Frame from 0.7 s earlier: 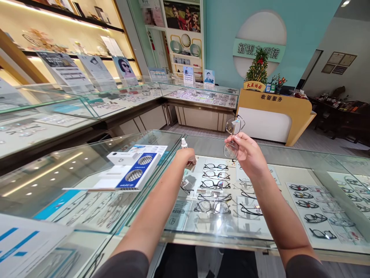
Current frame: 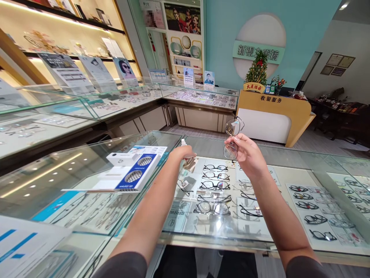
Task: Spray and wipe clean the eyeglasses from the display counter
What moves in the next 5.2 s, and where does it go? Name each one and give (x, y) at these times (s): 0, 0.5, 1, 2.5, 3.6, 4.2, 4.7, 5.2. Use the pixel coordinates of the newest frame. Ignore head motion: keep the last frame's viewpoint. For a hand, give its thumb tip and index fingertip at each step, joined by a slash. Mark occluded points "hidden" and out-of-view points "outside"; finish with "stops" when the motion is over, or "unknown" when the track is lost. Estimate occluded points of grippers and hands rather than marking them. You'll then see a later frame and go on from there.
thin round metal-frame eyeglasses: (232, 139) (232, 138) (237, 135) (239, 133) (240, 132) (239, 133) (239, 134) (242, 135)
beige cleaning cloth: (190, 163) (204, 141) (223, 144) (234, 151) (238, 150) (236, 151) (237, 149) (236, 146)
left hand: (196, 158)/(191, 158) (198, 133)/(196, 135) (222, 141)/(213, 140) (240, 148)/(233, 154) (247, 152)/(238, 150) (244, 156)/(235, 154) (240, 143)/(229, 151) (229, 132)/(226, 149)
right hand: (232, 136)/(235, 141) (232, 136)/(235, 141) (235, 133)/(238, 136) (238, 136)/(241, 141) (241, 137)/(242, 141) (241, 137)/(242, 142) (237, 138)/(236, 141) (245, 135)/(244, 142)

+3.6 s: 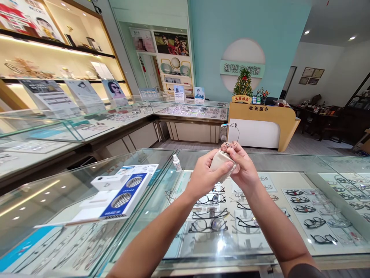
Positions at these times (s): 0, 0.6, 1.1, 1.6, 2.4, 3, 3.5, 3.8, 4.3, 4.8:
thin round metal-frame eyeglasses: (228, 144) (228, 144) (228, 146) (231, 146) (219, 157) stops
beige cleaning cloth: (222, 163) (220, 164) (217, 162) (218, 159) (211, 151) stops
left hand: (236, 161)/(229, 161) (234, 166)/(226, 165) (229, 154)/(221, 162) (217, 145)/(218, 160) (214, 144)/(217, 149) (220, 154)/(215, 146) (221, 147)/(214, 153) (214, 145)/(215, 152) (221, 157)/(216, 150) (218, 153)/(215, 151)
right hand: (229, 148)/(231, 152) (229, 148)/(231, 153) (225, 150)/(226, 152) (232, 146)/(233, 152) (219, 158)/(223, 162) (219, 158)/(225, 162) (216, 163)/(220, 167) (218, 159)/(225, 163) stops

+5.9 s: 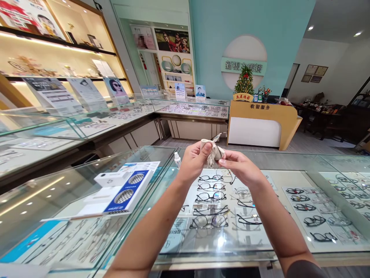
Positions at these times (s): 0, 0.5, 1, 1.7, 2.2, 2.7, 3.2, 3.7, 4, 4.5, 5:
thin round metal-frame eyeglasses: (220, 158) (221, 158) (232, 150) (231, 161) (217, 140) (218, 138) (222, 137) stops
beige cleaning cloth: (211, 151) (214, 153) (190, 141) (203, 164) (184, 152) (186, 152) (190, 152) (191, 153) (191, 154) (189, 153) (189, 153)
left hand: (213, 143)/(215, 155) (219, 147)/(217, 154) (199, 140)/(199, 144) (227, 166)/(222, 143) (210, 146)/(196, 130) (212, 144)/(197, 133) (214, 147)/(202, 135) (216, 147)/(204, 134) (217, 149)/(202, 133) (214, 147)/(202, 131) (214, 146)/(201, 129)
right hand: (217, 161)/(224, 165) (218, 162)/(219, 165) (235, 149)/(236, 155) (231, 160)/(235, 167) (232, 154)/(238, 134) (231, 148)/(237, 133) (236, 144)/(238, 130) (234, 145)/(236, 129) (234, 145)/(235, 129) (234, 145)/(236, 133) (234, 145)/(236, 133)

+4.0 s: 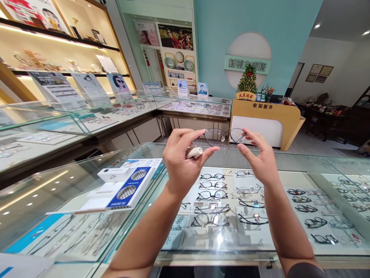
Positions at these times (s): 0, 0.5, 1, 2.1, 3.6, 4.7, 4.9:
left hand: (221, 148)/(206, 132) (218, 146)/(206, 129) (217, 144)/(205, 128) (214, 142)/(204, 127) (214, 142)/(201, 128) (216, 147)/(200, 128) (215, 143)/(200, 124)
right hand: (237, 144)/(239, 128) (237, 145)/(239, 132) (237, 144)/(240, 132) (238, 146)/(245, 134) (239, 145)/(244, 132) (238, 145)/(241, 129) (238, 144)/(244, 126)

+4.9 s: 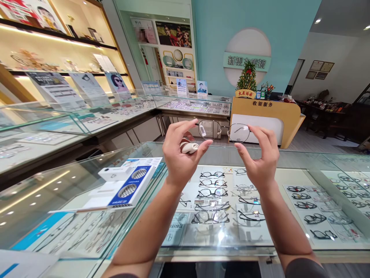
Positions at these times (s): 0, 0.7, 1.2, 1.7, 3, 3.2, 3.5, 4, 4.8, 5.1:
beige cleaning cloth: (190, 148) (192, 149) (190, 151) (190, 152) (192, 151) (192, 149) (194, 148) (197, 144) (197, 144) (195, 151)
left hand: (213, 141)/(198, 122) (215, 140)/(195, 124) (216, 142)/(194, 127) (216, 143)/(194, 127) (218, 145)/(197, 126) (217, 144)/(198, 125) (216, 143)/(199, 124) (217, 140)/(206, 126) (216, 139)/(205, 132) (219, 143)/(199, 130)
right hand: (237, 142)/(243, 124) (234, 145)/(241, 126) (251, 138)/(246, 131) (252, 137)/(248, 134) (250, 137)/(248, 136) (249, 138)/(249, 139) (249, 139)/(249, 139) (247, 139)/(248, 145) (248, 136)/(248, 147) (245, 134)/(241, 140)

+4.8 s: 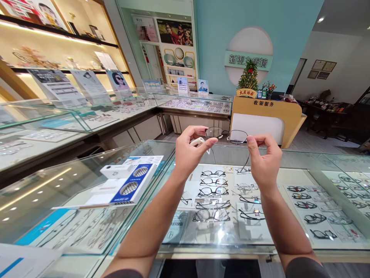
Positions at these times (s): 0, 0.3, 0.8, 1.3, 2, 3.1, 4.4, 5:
beige cleaning cloth: (199, 143) (197, 150) (196, 149) (199, 148) (198, 150) (201, 151) (198, 152) (204, 156)
left hand: (218, 137)/(207, 130) (221, 142)/(201, 128) (218, 142)/(197, 126) (221, 142)/(203, 126) (221, 145)/(202, 127) (222, 146)/(202, 127) (221, 145)/(200, 130) (213, 137)/(218, 135)
right hand: (250, 135)/(249, 146) (247, 133)/(242, 139) (247, 132)/(243, 129) (248, 135)/(246, 134) (254, 131)/(245, 131) (255, 129)/(246, 133) (251, 130)/(243, 136) (240, 144)/(237, 132)

